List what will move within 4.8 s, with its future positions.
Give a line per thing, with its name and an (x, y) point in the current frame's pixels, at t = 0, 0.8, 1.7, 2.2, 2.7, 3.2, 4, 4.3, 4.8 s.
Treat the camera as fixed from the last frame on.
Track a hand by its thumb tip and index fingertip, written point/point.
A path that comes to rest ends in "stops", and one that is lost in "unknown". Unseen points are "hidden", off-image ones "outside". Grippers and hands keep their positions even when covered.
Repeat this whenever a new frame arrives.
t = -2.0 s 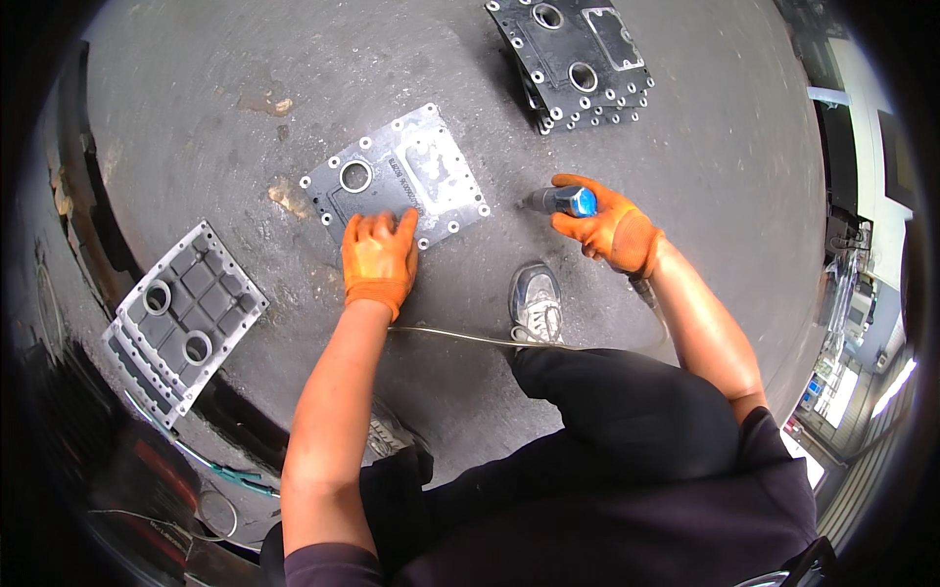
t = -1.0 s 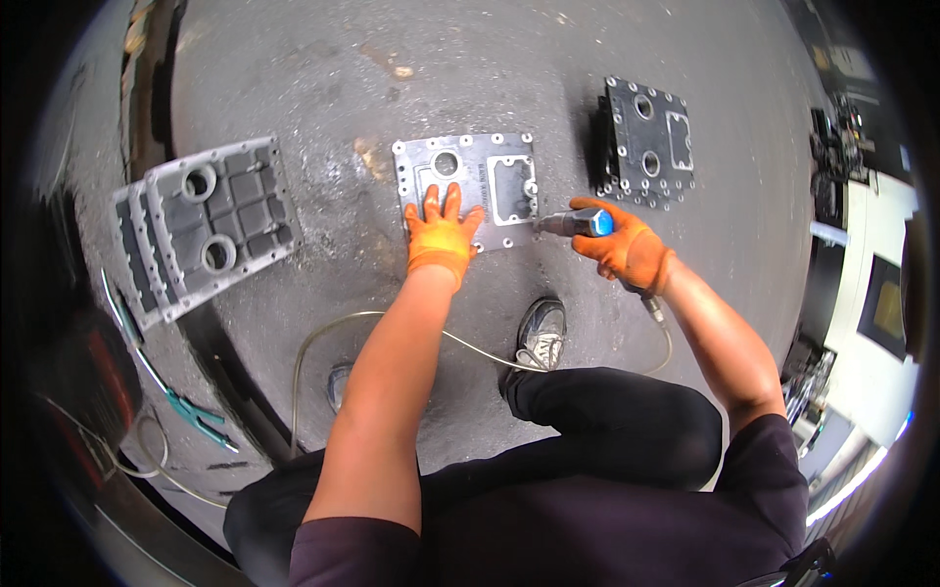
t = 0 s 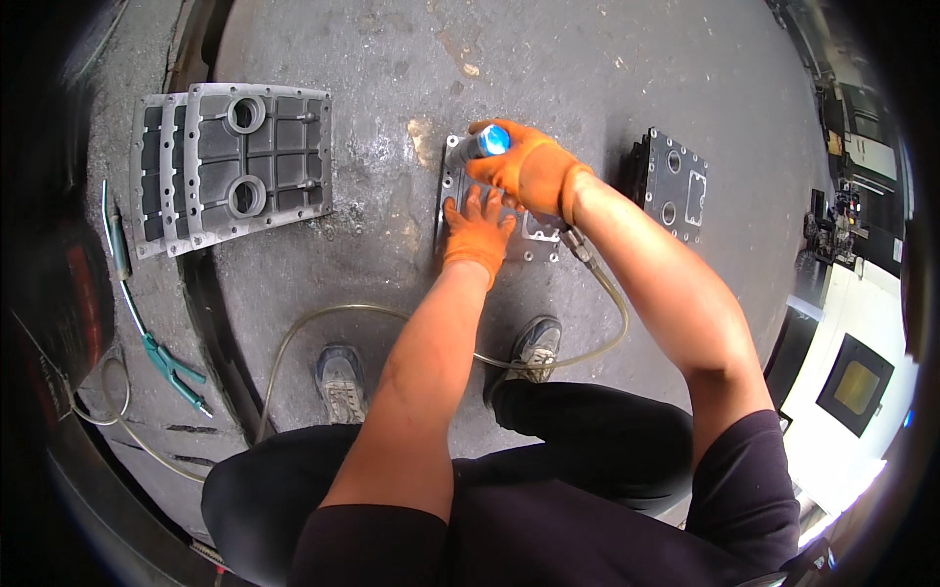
blue and silver pneumatic drill: (488, 144) (489, 144) (616, 286) (606, 304) (598, 310) (594, 310) (607, 303) (599, 303) (617, 291)
gray metal cover plate with two round ports: (501, 198) (499, 201) (500, 200) (491, 203) (660, 198) (686, 183) stops
gray metal cover plate with two round ports: (261, 156) (261, 156) (261, 156) (261, 156) (261, 156) (261, 156) (253, 154) (357, 165) (503, 216)
left hand: (495, 236)/(506, 218) (501, 237)/(510, 216) (476, 219)/(496, 179) (446, 235)/(478, 192) (615, 199)/(652, 163) (645, 196)/(668, 168) (228, 188)/(257, 129) (314, 198)/(359, 142) (472, 249)/(493, 193)
right hand: (471, 171)/(469, 139) (479, 171)/(482, 143) (602, 301)/(610, 264) (595, 314)/(606, 284) (596, 317)/(601, 292) (589, 322)/(597, 297) (599, 313)/(613, 283) (591, 317)/(604, 287) (608, 307)/(614, 277)

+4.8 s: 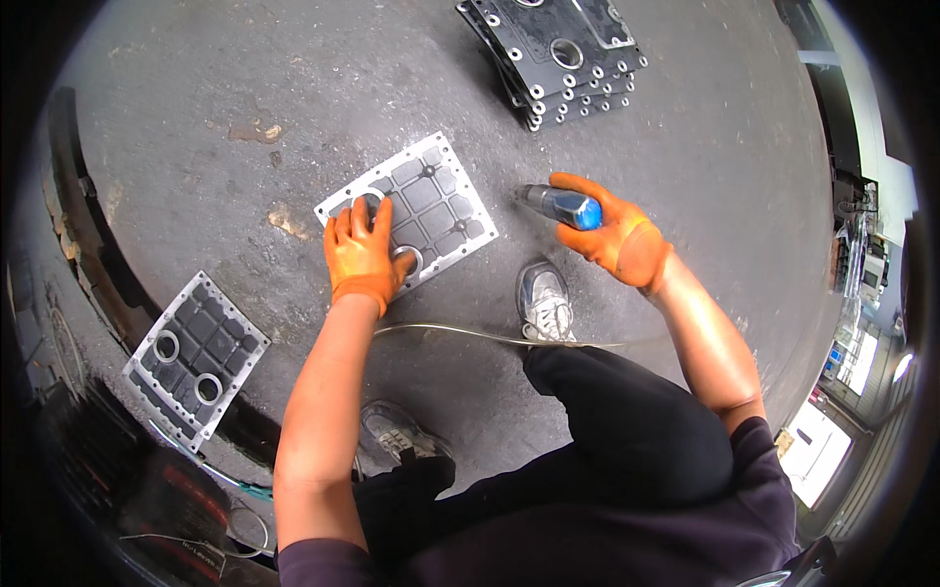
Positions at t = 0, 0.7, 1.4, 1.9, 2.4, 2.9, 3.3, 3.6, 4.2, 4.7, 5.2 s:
blue and silver pneumatic drill: (566, 205) (474, 105) (464, 104) (493, 127) (481, 139) (498, 144) (494, 149) (513, 163) (493, 191) (522, 192) (516, 223)
left hand: (411, 260)/(388, 200) (436, 278)/(404, 210) (435, 282)/(402, 201) (434, 281)/(403, 201) stops
right hand: (561, 235)/(557, 188) (467, 132)/(473, 106) (459, 132)/(461, 108) (484, 153)/(484, 122) (470, 168)/(472, 133) (490, 172)/(491, 142) (484, 179)/(482, 145) (503, 189)/(505, 160) (495, 219)/(479, 173) (522, 224)/(510, 183) (518, 249)/(499, 198)

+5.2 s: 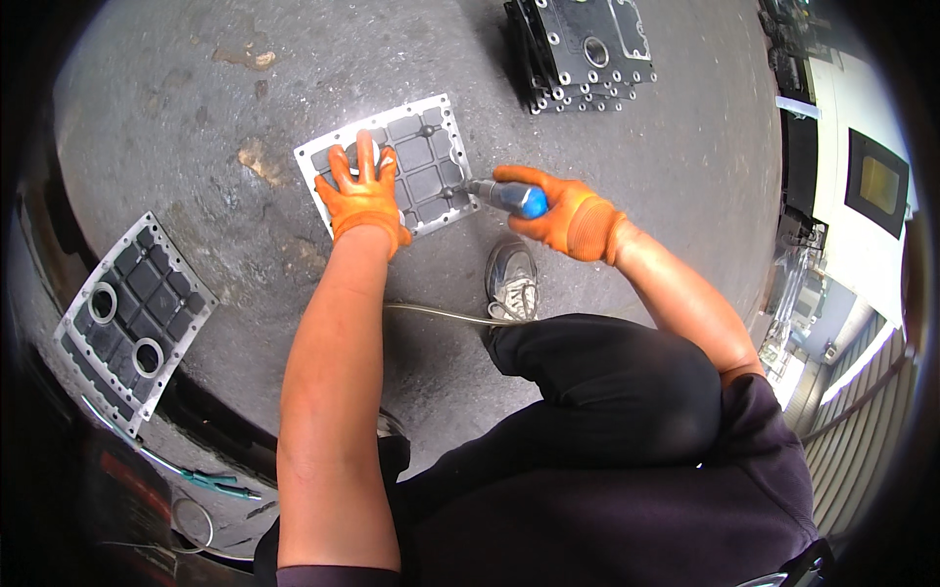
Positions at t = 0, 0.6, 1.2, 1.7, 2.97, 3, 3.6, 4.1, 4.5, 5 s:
blue and silver pneumatic drill: (513, 198) (535, 205) (522, 219) (504, 232) (483, 221) (483, 222) (462, 248) (454, 263) (427, 283) (407, 302)
left hand: (405, 240)/(387, 152) (406, 239)/(389, 148) (407, 238)/(389, 150) (404, 237)/(387, 147) (399, 231)/(387, 150) (396, 228)/(385, 151) (380, 214)/(382, 176) (384, 202)/(379, 171) stops
right hand: (512, 224)/(498, 171) (530, 234)/(522, 188) (515, 243)/(508, 194) (501, 259)/(492, 208) (485, 255)/(465, 204) (485, 255)/(463, 203) (468, 276)/(441, 232) (457, 286)/(424, 243) (440, 298)/(401, 264) (428, 315)/(370, 278)

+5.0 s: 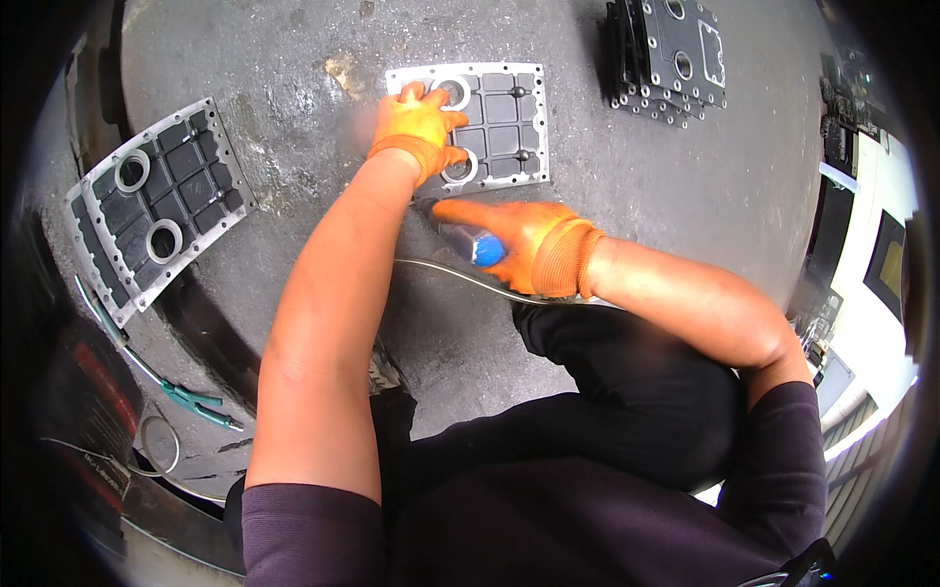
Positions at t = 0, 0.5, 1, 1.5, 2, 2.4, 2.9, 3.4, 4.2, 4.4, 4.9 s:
blue and silver pneumatic drill: (472, 244) (456, 238) (434, 243) (589, 167) (466, 163) (458, 190) (450, 172) (455, 155) (417, 130) (442, 151) (452, 102)
left hand: (455, 157)/(458, 123) (460, 160)/(462, 124) (462, 161)/(466, 122) (529, 166)/(507, 121) (457, 153)/(471, 123) (507, 158)/(482, 118) (527, 138)/(499, 107) (458, 145)/(481, 118) (438, 144)/(467, 119) (448, 134)/(472, 117) (540, 160)/(510, 131)
right hand: (489, 262)/(439, 211) (476, 252)/(426, 211) (465, 257)/(418, 215) (590, 216)/(574, 150) (475, 196)/(444, 144) (483, 217)/(432, 171) (460, 199)/(432, 150) (468, 189)/(440, 135) (430, 176)/(399, 130) (453, 184)/(432, 131) (445, 130)/(433, 90)

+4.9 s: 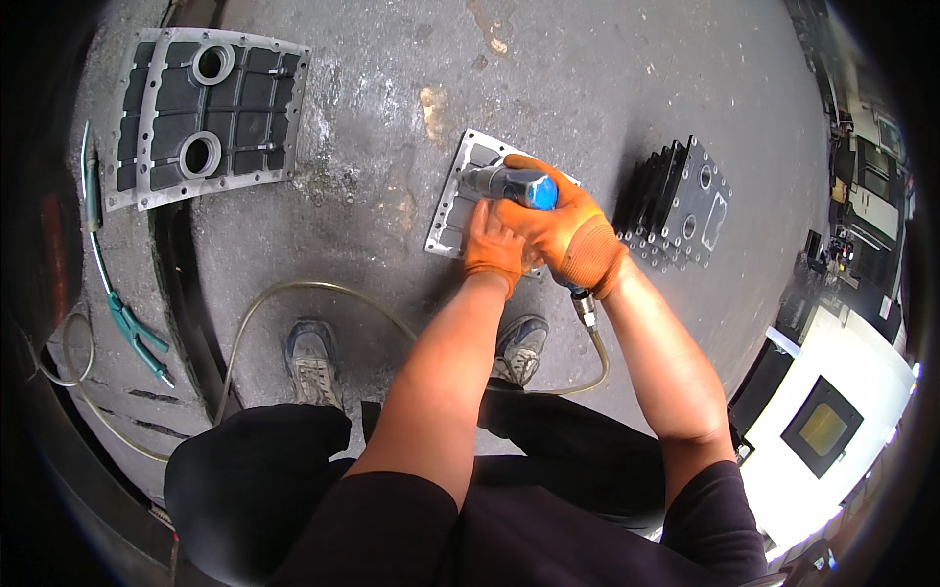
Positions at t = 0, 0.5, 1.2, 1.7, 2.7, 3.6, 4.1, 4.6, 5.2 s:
blue and silver pneumatic drill: (517, 186) (508, 167) (533, 131) (523, 127) (553, 145) (590, 168) (580, 156) (614, 179) (599, 169)
left hand: (535, 256)/(519, 220) (526, 271)/(526, 222) (529, 262)/(526, 213) (528, 266)/(530, 214) (523, 265)/(525, 212) stops
right hand: (505, 207)/(503, 166) (496, 194)/(494, 141) (516, 148)/(524, 122) (507, 150)/(508, 116) (537, 170)/(540, 141) (575, 179)/(576, 162) (568, 171)/(572, 154) (600, 186)/(599, 182) (585, 187)/(590, 164)

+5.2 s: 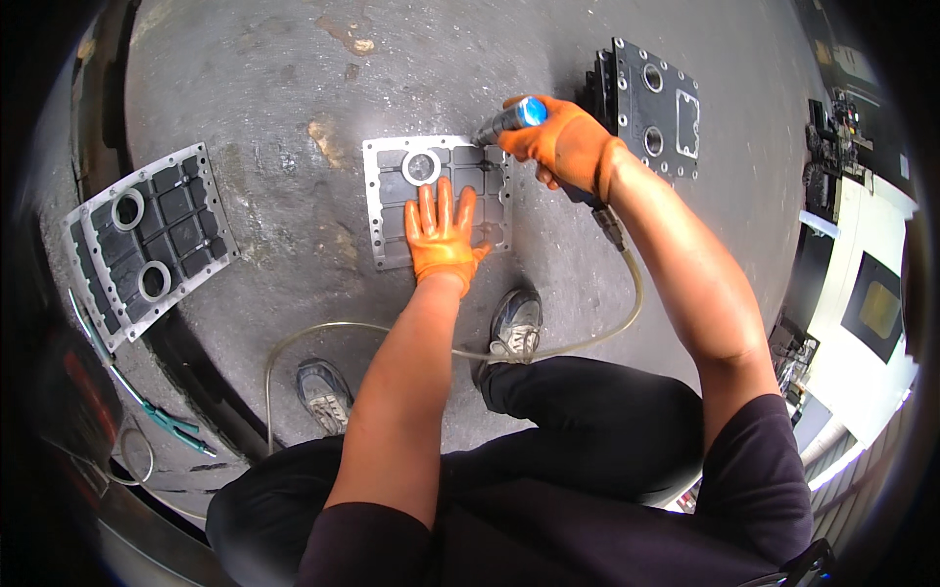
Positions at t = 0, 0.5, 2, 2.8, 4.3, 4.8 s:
blue and silver pneumatic drill: (515, 117) (574, 203) (546, 264) (507, 262) (370, 79) (377, 88)
gray metal cover plate with two round ports: (433, 197) (431, 195) (407, 173) (421, 174) stops
right hand: (504, 145)/(508, 116) (563, 224)/(564, 192) (541, 290)/(536, 244) (507, 292)/(491, 238) (359, 120)/(374, 94) (356, 134)/(381, 114)

